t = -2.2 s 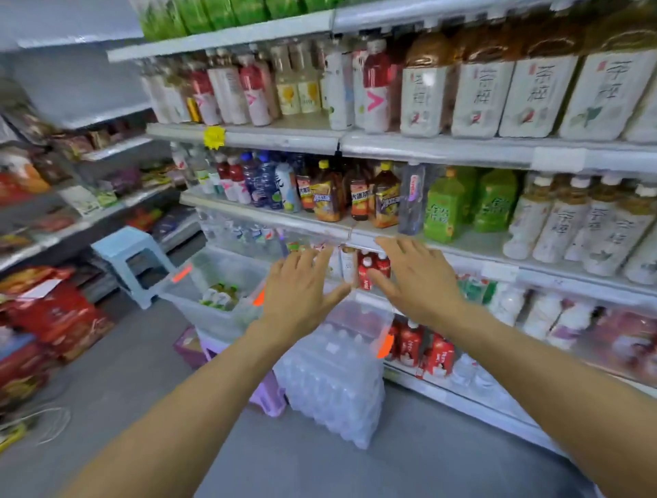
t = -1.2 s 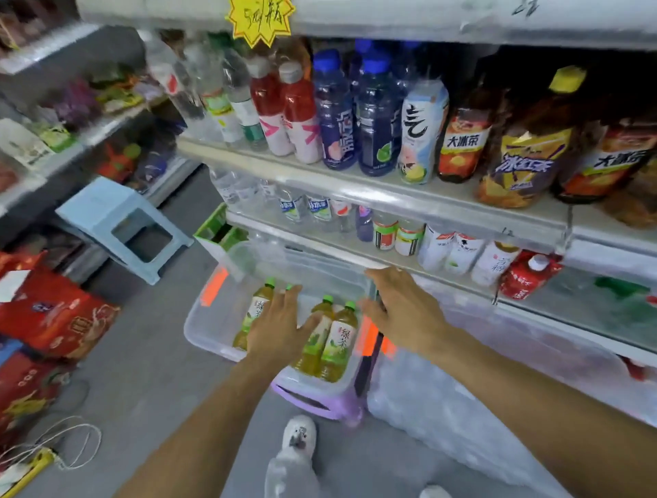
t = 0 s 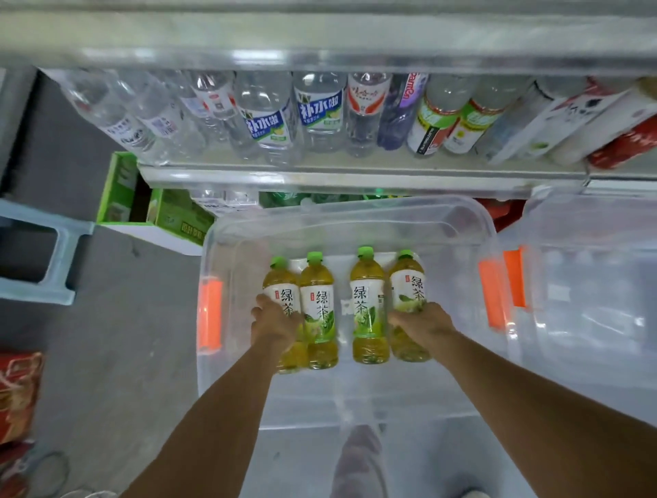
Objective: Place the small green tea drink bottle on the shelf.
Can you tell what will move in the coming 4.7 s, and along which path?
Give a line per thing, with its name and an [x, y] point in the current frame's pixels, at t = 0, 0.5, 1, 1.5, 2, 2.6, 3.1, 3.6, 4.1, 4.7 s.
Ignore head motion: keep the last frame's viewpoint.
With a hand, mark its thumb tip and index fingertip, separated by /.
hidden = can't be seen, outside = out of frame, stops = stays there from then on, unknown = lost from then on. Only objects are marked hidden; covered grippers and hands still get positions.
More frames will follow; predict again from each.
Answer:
small green tea bottle with green cap: [284, 313] [494, 398] hidden hidden hidden hidden hidden hidden hidden hidden
small green tea bottle with green cap: [409, 306] [640, 402] hidden hidden hidden hidden hidden hidden hidden hidden
left hand: [300, 313]/[268, 302] [481, 363]/[433, 326] unknown
right hand: [386, 318]/[406, 315] [606, 450]/[594, 402] unknown

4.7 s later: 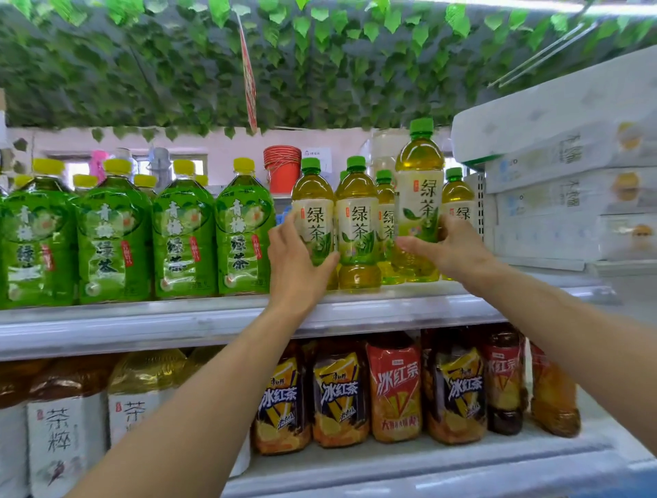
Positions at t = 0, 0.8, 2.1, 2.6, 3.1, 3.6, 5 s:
small green tea bottle with green cap: [419, 200] [402, 220] hidden hidden hidden hidden hidden
right hand: [396, 242]/[408, 226] [391, 260]/[414, 243] unknown

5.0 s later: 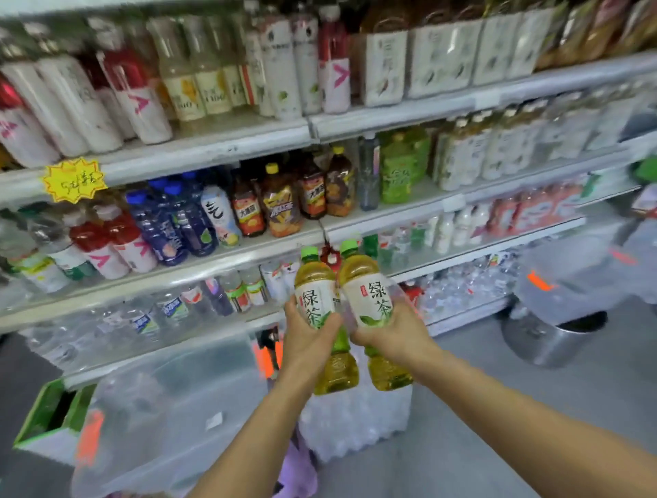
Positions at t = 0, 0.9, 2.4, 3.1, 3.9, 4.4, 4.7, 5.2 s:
small green tea bottle with green cap: [321, 320] [641, 78] outside outside outside outside outside outside
small green tea bottle with green cap: [372, 314] outside outside outside stops
left hand: [339, 310]/[304, 289] outside/[629, 44] outside outside outside outside outside outside
right hand: [351, 337]/[364, 323] outside outside outside outside outside outside outside

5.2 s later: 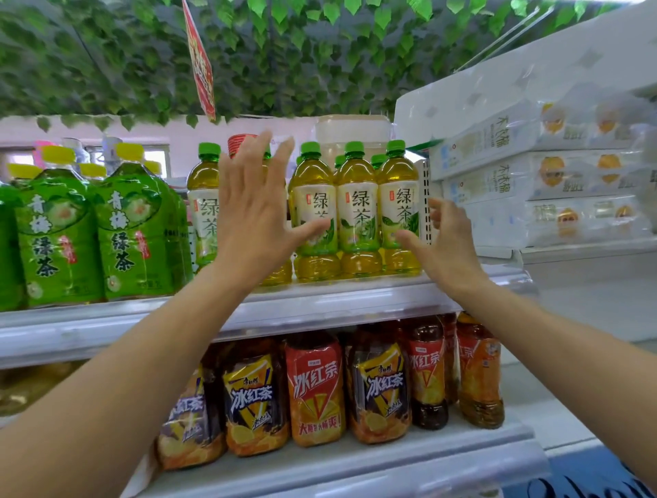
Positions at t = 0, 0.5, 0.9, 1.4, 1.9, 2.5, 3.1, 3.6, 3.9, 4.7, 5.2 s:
left hand: [332, 219]/[284, 136] [245, 262]/[198, 212] [232, 256]/[212, 225] [232, 255]/[210, 226] [241, 258]/[223, 236] [244, 259]/[215, 228] [248, 264]/[200, 221] [249, 273]/[185, 219] [249, 274]/[181, 216] [240, 278]/[183, 217] [241, 277]/[185, 216]
right hand: [395, 231]/[425, 203] [307, 254]/[342, 252] [266, 250]/[302, 233] [250, 261]/[282, 251] [252, 261]/[282, 252] [303, 257]/[337, 250] [330, 233]/[359, 212] [357, 263]/[417, 228] [356, 261]/[419, 223] [380, 258]/[401, 240] [361, 263]/[398, 237]

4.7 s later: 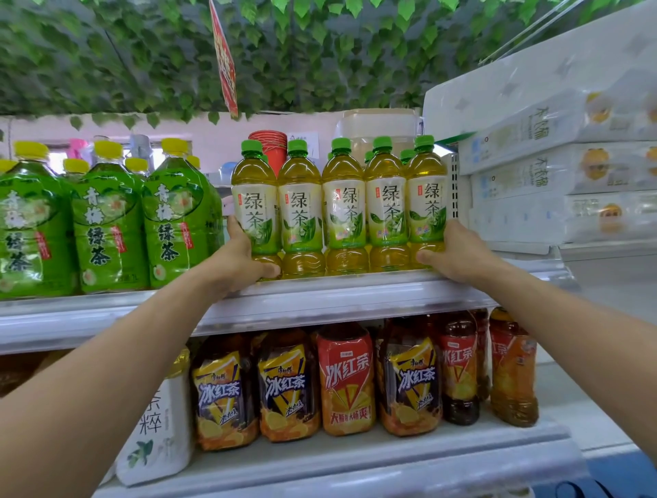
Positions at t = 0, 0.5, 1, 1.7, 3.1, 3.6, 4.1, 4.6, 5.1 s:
left hand: [277, 270]/[222, 210] [278, 269]/[225, 209] [241, 289]/[225, 238] [125, 269]/[88, 179] [126, 275]/[80, 182] [73, 266]/[41, 189] outside outside outside
right hand: [415, 252]/[436, 234] [397, 256]/[434, 231] [375, 253]/[393, 207] [159, 256]/[210, 223] [157, 261]/[212, 223] [156, 262]/[198, 205] outside outside outside

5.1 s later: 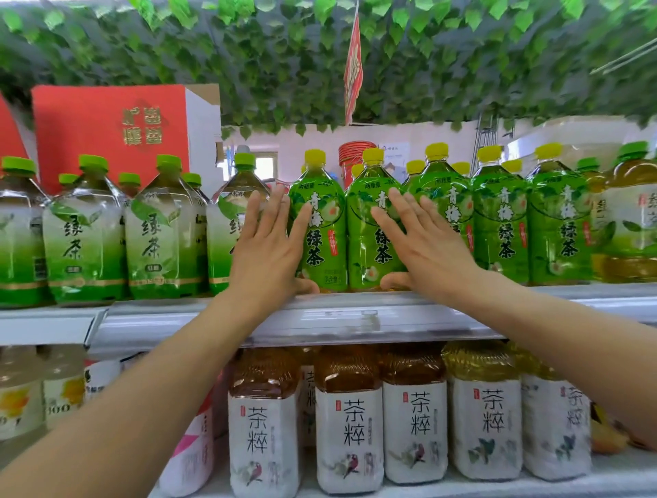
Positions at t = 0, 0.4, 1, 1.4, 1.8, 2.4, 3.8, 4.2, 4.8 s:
left hand: [325, 282]/[308, 193] [344, 271]/[319, 194] [451, 281]/[456, 198] [444, 277]/[447, 197] [449, 278]/[454, 202] [449, 279]/[459, 204] [283, 295]/[277, 248] [180, 281]/[153, 200] [170, 287]/[144, 196]
right hand: [377, 281]/[375, 201] [441, 251]/[439, 173] [497, 276]/[500, 198] [495, 271]/[497, 198] [542, 226]/[609, 168] [540, 263]/[583, 230] [349, 280]/[357, 244] [241, 262]/[266, 203] [229, 279]/[269, 214]

